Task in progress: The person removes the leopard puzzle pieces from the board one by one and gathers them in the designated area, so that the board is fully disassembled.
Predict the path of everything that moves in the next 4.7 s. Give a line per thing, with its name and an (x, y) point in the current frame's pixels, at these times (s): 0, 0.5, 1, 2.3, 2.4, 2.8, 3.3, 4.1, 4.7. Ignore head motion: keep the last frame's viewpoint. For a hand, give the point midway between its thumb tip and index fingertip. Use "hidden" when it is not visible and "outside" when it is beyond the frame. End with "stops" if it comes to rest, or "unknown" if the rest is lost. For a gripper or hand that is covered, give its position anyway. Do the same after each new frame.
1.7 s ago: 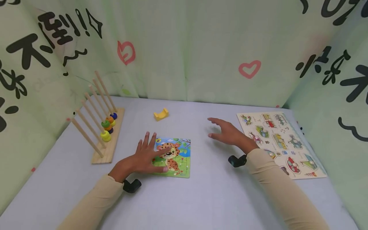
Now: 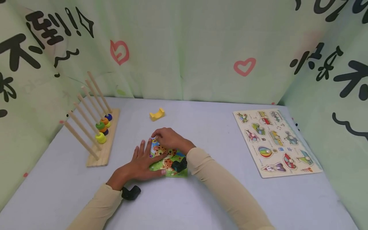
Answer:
jigsaw corner piece with yellow logo and leopard ear: (156, 144) (156, 144) (156, 144) (157, 144) (157, 144) (157, 144) (157, 144) (157, 142) (166, 137)
right hand: (160, 137) (161, 135) (161, 134) (161, 139) (161, 139) (161, 139) (160, 139) (160, 137) (169, 130)

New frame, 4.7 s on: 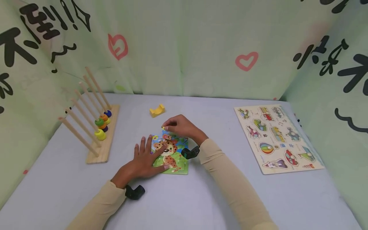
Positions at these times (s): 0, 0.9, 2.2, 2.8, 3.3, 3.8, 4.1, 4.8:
jigsaw corner piece with yellow logo and leopard ear: (167, 134) (193, 133) (196, 134) stops
right hand: (170, 127) (196, 127) (199, 127) (191, 123) (177, 128) (171, 134) (168, 136) (166, 136)

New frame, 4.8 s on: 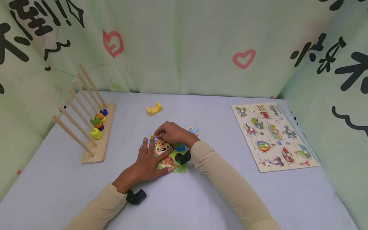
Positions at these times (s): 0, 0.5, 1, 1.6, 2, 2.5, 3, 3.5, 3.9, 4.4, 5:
jigsaw piece with spotted leopard forehead: (164, 141) (164, 140) (164, 140) (163, 138) (164, 138) (172, 134) (185, 136) (198, 133) (207, 133) (209, 135) (208, 136)
right hand: (163, 135) (164, 133) (164, 133) (167, 135) (168, 134) (176, 129) (187, 130) (201, 128) (210, 128) stops

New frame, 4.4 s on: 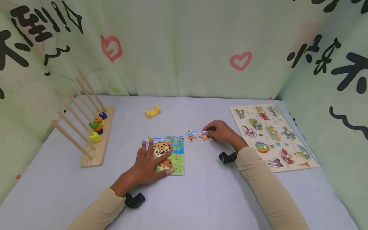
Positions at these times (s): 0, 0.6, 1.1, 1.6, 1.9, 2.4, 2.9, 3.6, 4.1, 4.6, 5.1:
jigsaw corner piece with blue sky and green leaves: (178, 142) (178, 142) (178, 142) (178, 142) (178, 142) (178, 142) (177, 145) (177, 143) (177, 142) (187, 139) (198, 137)
right hand: (210, 132) (210, 132) (206, 130) (190, 130) (182, 131) (176, 133) (175, 134) (176, 139) (179, 139) (190, 135) (201, 133)

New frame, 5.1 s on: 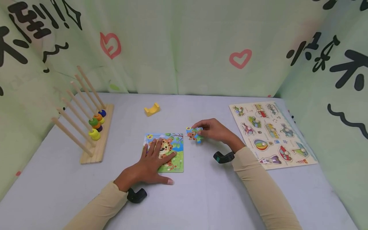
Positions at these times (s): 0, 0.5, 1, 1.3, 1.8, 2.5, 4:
jigsaw corner piece with blue sky and green leaves: (197, 134) (209, 133) (220, 134) (223, 134) stops
right hand: (200, 131) (212, 128) (223, 129) (225, 130) (226, 131) (225, 125) (164, 131)

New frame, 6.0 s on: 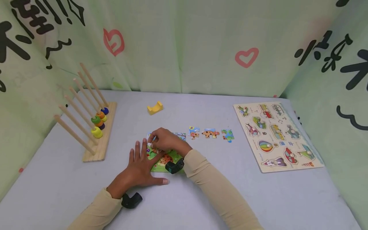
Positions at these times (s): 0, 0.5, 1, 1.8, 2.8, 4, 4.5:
green jigsaw edge piece with purple flower: (154, 148) (155, 143) (167, 139) (187, 142) (194, 146) (193, 149) hidden
right hand: (157, 144) (159, 136) (171, 132) (190, 136) (197, 141) (181, 137) (171, 136)

